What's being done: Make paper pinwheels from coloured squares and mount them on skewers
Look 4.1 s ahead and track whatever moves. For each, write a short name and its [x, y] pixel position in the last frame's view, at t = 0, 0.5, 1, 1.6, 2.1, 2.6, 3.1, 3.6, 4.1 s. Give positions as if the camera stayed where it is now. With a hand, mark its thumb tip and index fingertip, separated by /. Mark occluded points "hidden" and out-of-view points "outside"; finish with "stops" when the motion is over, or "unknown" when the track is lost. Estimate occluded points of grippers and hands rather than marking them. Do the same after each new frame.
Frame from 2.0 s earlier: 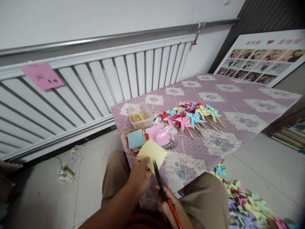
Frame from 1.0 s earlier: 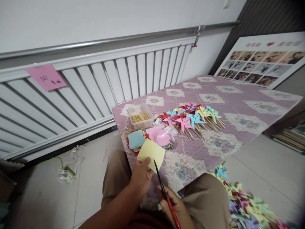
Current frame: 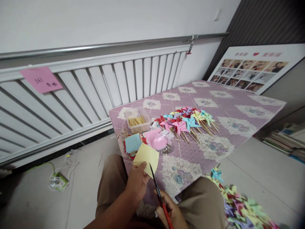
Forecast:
yellow paper square: [146, 159] [135, 153] [141, 160] [144, 162] [148, 162] [143, 165] [145, 169] stops
red-handled scissors: [161, 198] [170, 189] [171, 174] stops
left hand: [148, 162]/[146, 158] [135, 156]/[133, 151] [140, 163]/[138, 157] [142, 163]/[141, 160] [144, 162]/[144, 159] [142, 164]/[142, 160] [144, 166]/[145, 162] [145, 168]/[147, 163] [145, 169]/[147, 164]
right hand: [156, 205]/[151, 191] [169, 196]/[169, 184] [173, 178]/[170, 168] [170, 175]/[169, 168] [154, 173]/[156, 169] [150, 177]/[151, 169] [150, 179]/[150, 173] [150, 178]/[149, 175] [148, 179]/[148, 177]

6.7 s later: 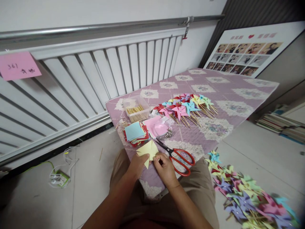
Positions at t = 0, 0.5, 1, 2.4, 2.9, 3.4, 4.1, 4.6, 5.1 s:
yellow paper square: [148, 151] [148, 152] [149, 152] [155, 154] [153, 153] [152, 150] stops
right hand: [155, 158]/[155, 162] [154, 157]/[155, 162] [163, 155]/[165, 151] [154, 156]/[155, 152] [153, 156]/[153, 152] [158, 154]/[158, 152] [160, 166]/[157, 159] [159, 168]/[157, 161] [159, 163]/[159, 167]

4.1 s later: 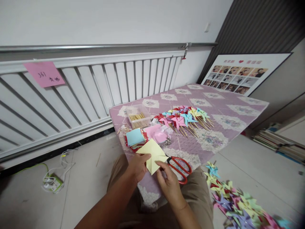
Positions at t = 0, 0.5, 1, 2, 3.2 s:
left hand: [153, 156]/[155, 148] [154, 157]/[155, 151] [153, 157]/[154, 160] [156, 161]/[154, 164] [150, 162]/[152, 162]
right hand: [159, 169]/[156, 162] [158, 171]/[156, 164] [158, 166]/[158, 170] [159, 162]/[161, 170] [171, 167]/[167, 163]

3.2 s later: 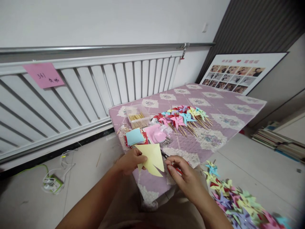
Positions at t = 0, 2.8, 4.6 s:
yellow paper square: [151, 158] [157, 165] [151, 158]
left hand: [149, 161]/[151, 161] [155, 166]/[155, 168] [149, 157]/[150, 154]
right hand: [170, 166]/[166, 162] [156, 165]/[166, 150] [169, 164]/[168, 156]

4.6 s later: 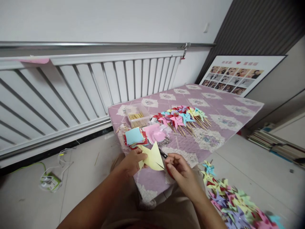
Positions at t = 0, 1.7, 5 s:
yellow paper square: [151, 158] [154, 161] [146, 154]
left hand: [149, 156]/[150, 154] [153, 163]/[152, 164] [144, 153]/[146, 153]
right hand: [169, 163]/[168, 156] [158, 162]/[159, 167] [158, 138]/[159, 136]

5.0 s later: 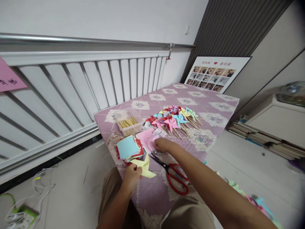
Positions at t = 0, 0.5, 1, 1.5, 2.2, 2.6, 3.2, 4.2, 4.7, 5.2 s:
yellow paper square: [143, 167] [143, 167] [143, 167] [143, 168] [144, 168] [144, 168] [144, 168] [147, 174] [157, 181] [160, 182]
clear plastic bag of pins: [158, 139] [158, 142] [159, 144] [159, 145] [159, 142] [157, 140] [157, 139] [160, 146] stops
small metal pin: hidden hidden hidden hidden hidden hidden hidden [162, 181] [159, 188] [164, 192]
left hand: [141, 167]/[143, 166] [142, 167]/[142, 167] [142, 168]/[142, 169] [142, 169]/[143, 170] [142, 168]/[143, 169] [142, 168]/[142, 170] [143, 168]/[143, 168] [145, 174]/[145, 176] unknown
right hand: [154, 146]/[154, 143] [160, 141]/[159, 142] [165, 152]/[164, 154] [165, 166]/[164, 167] [164, 145]/[163, 146] [154, 151]/[155, 148] [151, 144]/[152, 142] [158, 179]/[160, 180] [162, 189]/[160, 195] [167, 192]/[166, 196]

